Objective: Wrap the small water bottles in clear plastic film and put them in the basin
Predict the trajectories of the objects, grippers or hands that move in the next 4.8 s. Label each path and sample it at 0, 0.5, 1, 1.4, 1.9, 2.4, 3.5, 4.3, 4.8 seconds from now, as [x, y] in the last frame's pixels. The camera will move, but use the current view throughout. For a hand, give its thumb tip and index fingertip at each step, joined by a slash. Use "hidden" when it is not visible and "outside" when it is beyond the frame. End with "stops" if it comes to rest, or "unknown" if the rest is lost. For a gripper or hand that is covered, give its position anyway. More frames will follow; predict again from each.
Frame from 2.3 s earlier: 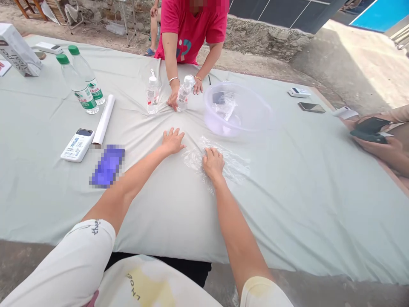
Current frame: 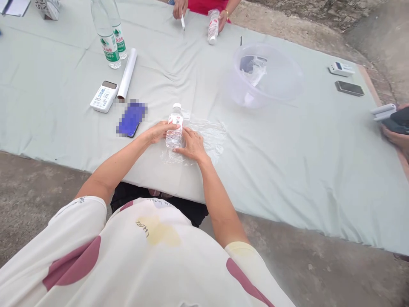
small water bottle with red label: [174, 128] [176, 136] [177, 135] [176, 136] [181, 142] [183, 140] [197, 142] [218, 155] [232, 152]
sheet of clear plastic film: [195, 141] [195, 141] [195, 141] [195, 141] [194, 145] [196, 141] [221, 149] [235, 155] [250, 153]
left hand: [180, 128]/[180, 129] [184, 139]/[172, 139] [187, 138]/[173, 134] [187, 140]/[174, 137] [165, 142]/[162, 146] [179, 147]/[181, 137] [203, 181]/[206, 168] [216, 165]/[216, 149] [217, 174]/[231, 159]
right hand: [173, 149]/[178, 130] [179, 145]/[179, 131] [162, 168]/[163, 160] [164, 179]/[161, 175] [175, 142]/[174, 139] [187, 131]/[182, 128] [193, 132]/[194, 126] [230, 153]/[231, 147] [246, 132]/[242, 127]

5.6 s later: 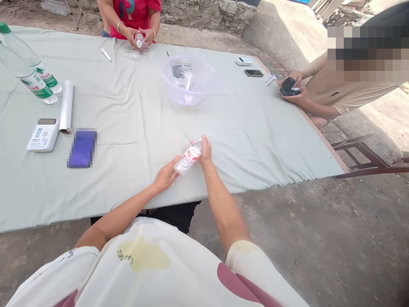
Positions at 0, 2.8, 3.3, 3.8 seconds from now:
small water bottle with red label: [189, 158] [121, 167] [139, 112] [135, 84]
sheet of clear plastic film: [189, 158] [121, 167] [139, 111] [135, 84]
right hand: [204, 134]/[200, 143] [101, 171]/[114, 168] [131, 81]/[138, 92] [125, 66]/[130, 69]

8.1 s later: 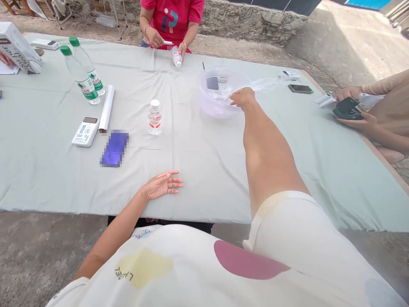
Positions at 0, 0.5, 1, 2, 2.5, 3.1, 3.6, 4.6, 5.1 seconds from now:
small water bottle with red label: [155, 118] [155, 118] [155, 118] [155, 118] [155, 118] [155, 118] [155, 118] [156, 117] [159, 150]
sheet of clear plastic film: [259, 87] [212, 113] [184, 150] [184, 161] [174, 162] [191, 168] [179, 162] [166, 166] [166, 166]
left hand: [171, 173]/[178, 173] [168, 159]/[178, 165] [176, 158]/[169, 156] [173, 155]/[168, 157] [147, 161]/[142, 159] [189, 165]/[179, 164] [150, 144]/[146, 144] [158, 183]/[160, 160] [159, 183]/[157, 151]
right hand: [231, 92]/[229, 98] [193, 138]/[194, 137] [180, 161]/[178, 159] [198, 151]/[195, 156] [199, 161]/[196, 163] [208, 169]/[205, 171] [210, 168]/[207, 171] [151, 125]/[159, 115] [162, 143]/[159, 150]

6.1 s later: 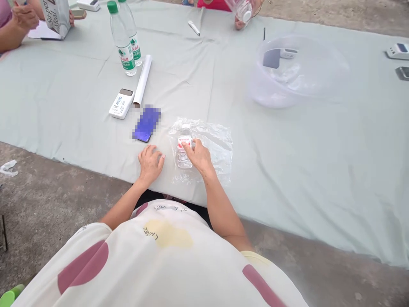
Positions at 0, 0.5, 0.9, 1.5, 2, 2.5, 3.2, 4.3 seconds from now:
small water bottle with red label: [185, 148] [191, 146] [197, 142] [206, 144] [229, 150] [238, 151] [218, 150] [232, 118]
sheet of clear plastic film: [199, 152] [209, 149] [214, 147] [212, 150] [228, 151] [237, 150] [219, 150] [232, 119]
left hand: [162, 156]/[162, 156] [192, 164]/[192, 151] [204, 170]/[207, 154] [211, 174]/[215, 166] [234, 201]/[239, 203] [232, 164]/[230, 160] [213, 165]/[210, 151] [208, 128]/[212, 128]
right hand: [183, 142]/[190, 141] [195, 148]/[192, 152] [189, 144]/[182, 141] [219, 129]/[213, 124] [239, 146]/[237, 140] [236, 162]/[242, 155] [240, 158]/[232, 157] [254, 102]/[246, 108]

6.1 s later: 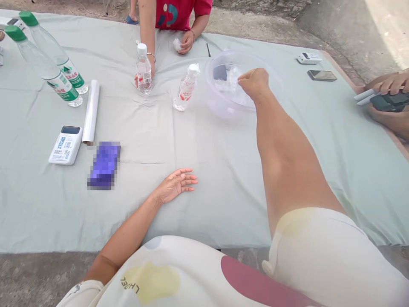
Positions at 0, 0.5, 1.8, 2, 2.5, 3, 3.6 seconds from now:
sheet of clear plastic film: [234, 82] [189, 182] [170, 201] [168, 192] [176, 197] [184, 199] [178, 195]
left hand: [186, 175]/[191, 172] [166, 169]/[185, 168] [158, 179]/[156, 178] [166, 181]/[160, 174] [157, 185]/[152, 188] [144, 186]/[141, 191] [145, 196]/[144, 200]
right hand: [238, 74]/[239, 78] [191, 171]/[187, 160] [177, 195]/[191, 175] [165, 196]/[169, 188] [186, 186]/[188, 187] [242, 183]/[238, 181] [175, 161]/[174, 162]

